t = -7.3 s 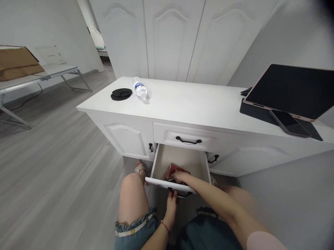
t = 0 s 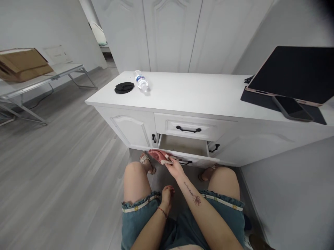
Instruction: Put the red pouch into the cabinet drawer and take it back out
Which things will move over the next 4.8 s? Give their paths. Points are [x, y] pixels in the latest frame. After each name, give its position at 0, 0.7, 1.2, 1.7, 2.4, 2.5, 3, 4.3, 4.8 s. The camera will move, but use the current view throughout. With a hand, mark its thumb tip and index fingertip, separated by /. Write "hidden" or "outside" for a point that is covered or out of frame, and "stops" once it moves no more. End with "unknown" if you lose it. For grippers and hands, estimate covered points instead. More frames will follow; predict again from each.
red patterned cloth: [161, 157] [187, 157] [202, 160] [216, 164] [201, 179] [199, 178] [195, 177] [188, 179] [187, 181]
white drawer with black handle: [183, 160] [183, 160] [184, 158] [184, 157] [184, 149] [184, 147] [183, 143] stops
left hand: [173, 189]/[171, 187] [178, 172]/[176, 170] [180, 160]/[179, 160] [180, 159]/[179, 161] [180, 152]/[180, 153] [180, 149]/[180, 151] [180, 145]/[180, 146] unknown
right hand: [168, 156]/[167, 153] [196, 161]/[195, 155] [210, 163]/[211, 158] [226, 167]/[226, 163] [204, 177]/[206, 175] [202, 176]/[204, 175] [198, 175]/[199, 173] [190, 177]/[191, 176] [190, 177]/[191, 177]

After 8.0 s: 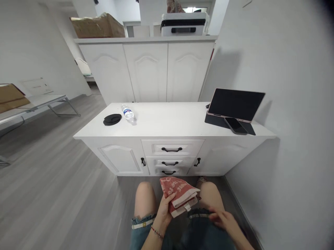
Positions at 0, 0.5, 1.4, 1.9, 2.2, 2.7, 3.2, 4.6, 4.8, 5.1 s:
red patterned cloth: [179, 194] [182, 189] [189, 189] [187, 192] [188, 193] [193, 192] [212, 189] hidden hidden [160, 163]
white drawer with black handle: [172, 148] [172, 148] [172, 148] [172, 148] [172, 151] [174, 157] [174, 167] [176, 187] stops
left hand: [175, 193]/[173, 188] [182, 191]/[178, 184] [171, 175]/[166, 171] [167, 147]/[167, 150] [168, 150]/[167, 153] [169, 158]/[167, 160] [168, 169]/[167, 171] [169, 189]/[168, 191] stops
right hand: [211, 207]/[209, 211] [188, 186]/[188, 185] [191, 187]/[191, 186] [190, 188]/[188, 188] [190, 188]/[189, 187] [198, 188]/[196, 185] [218, 181]/[217, 178] unknown

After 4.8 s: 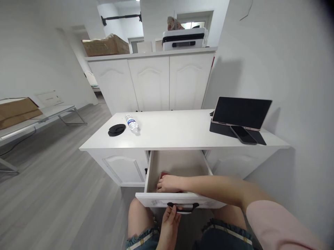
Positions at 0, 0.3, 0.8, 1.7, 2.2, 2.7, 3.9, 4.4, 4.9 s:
red patterned cloth: hidden [165, 175] [166, 166] [186, 158] [182, 168] [177, 180] [180, 167] [200, 155] [224, 170]
white drawer with black handle: [183, 203] [183, 203] [183, 203] [183, 203] [183, 203] [183, 201] [182, 196] [181, 184] [180, 177]
left hand: [175, 205]/[175, 208] [175, 205]/[175, 208] [175, 206]/[176, 209] [175, 206]/[176, 209] [175, 206]/[175, 209] [175, 205]/[176, 208] [175, 199]/[175, 204] [174, 187]/[174, 191] [174, 180]/[174, 182]

